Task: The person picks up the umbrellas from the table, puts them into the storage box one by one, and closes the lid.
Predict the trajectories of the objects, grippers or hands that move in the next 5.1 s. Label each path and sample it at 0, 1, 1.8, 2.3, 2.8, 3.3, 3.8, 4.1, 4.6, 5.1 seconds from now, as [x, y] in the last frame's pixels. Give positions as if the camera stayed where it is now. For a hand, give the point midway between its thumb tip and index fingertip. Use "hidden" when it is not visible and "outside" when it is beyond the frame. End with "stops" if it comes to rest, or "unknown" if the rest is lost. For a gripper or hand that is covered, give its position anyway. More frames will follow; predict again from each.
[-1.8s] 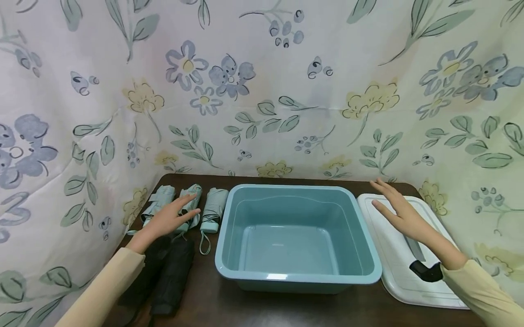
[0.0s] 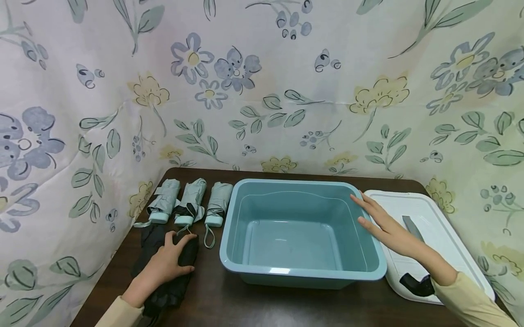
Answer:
black folded umbrella: [183, 264] [185, 263] [193, 241] [199, 230] [205, 218] [219, 212] [242, 208] [260, 208] [284, 219] [303, 226]
left hand: [193, 253] [196, 246] [199, 221] [205, 210] [209, 197] [222, 189] [244, 182] [261, 183] [287, 194] [307, 202]

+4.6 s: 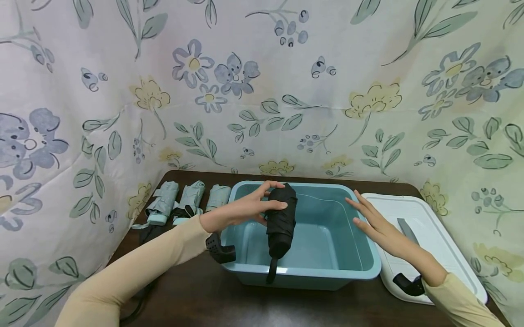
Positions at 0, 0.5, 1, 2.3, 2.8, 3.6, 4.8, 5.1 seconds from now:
black folded umbrella: [281, 219] [300, 226] [311, 232] [329, 245] stops
left hand: [284, 195] [304, 202] [318, 210] [334, 229] [333, 233] [337, 234] [331, 217] [321, 208]

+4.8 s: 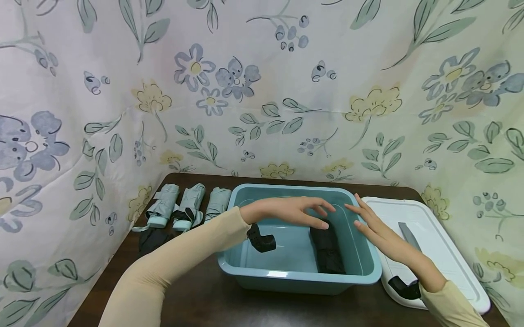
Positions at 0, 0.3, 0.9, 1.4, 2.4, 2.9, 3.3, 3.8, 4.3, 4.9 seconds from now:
left hand: [331, 220] [321, 211] [301, 211] [285, 212] [245, 221] [224, 230] [210, 235] [199, 242] [184, 241] [170, 247]

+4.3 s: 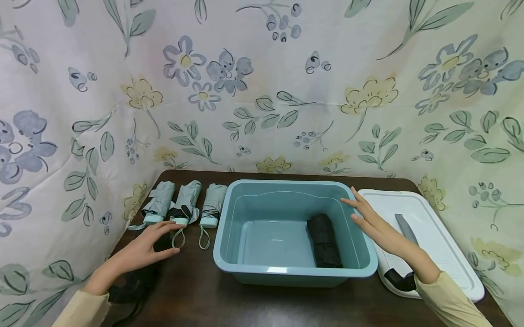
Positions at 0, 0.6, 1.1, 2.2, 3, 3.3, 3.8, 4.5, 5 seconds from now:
black folded umbrella: [145, 258] [145, 258] [145, 260] [153, 258] [167, 253] [171, 250] [184, 239] [199, 224] [219, 218]
left hand: [180, 239] [165, 246] [158, 243] [165, 242] [178, 225] [183, 218] [191, 204] [205, 183] [230, 179]

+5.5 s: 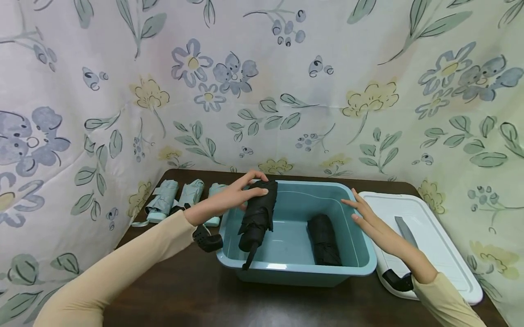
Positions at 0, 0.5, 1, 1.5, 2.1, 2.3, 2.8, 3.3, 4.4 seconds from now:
black folded umbrella: [259, 213] [282, 215] [294, 220] [302, 228] [306, 238] [306, 238] [302, 239] stops
left hand: [266, 184] [289, 188] [300, 195] [309, 206] [312, 219] [313, 220] [310, 222] [310, 222] [306, 217]

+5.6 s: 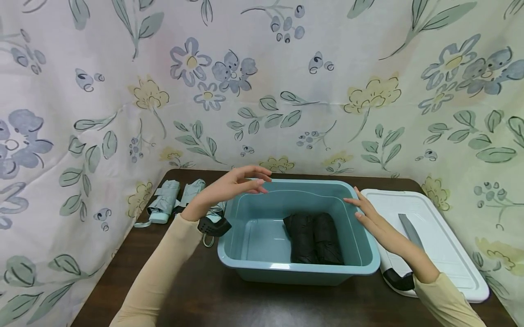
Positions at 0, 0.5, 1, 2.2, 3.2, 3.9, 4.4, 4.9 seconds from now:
left hand: [266, 180] [236, 172] [228, 181] [227, 191] [229, 195] [230, 195] [225, 194] [222, 194]

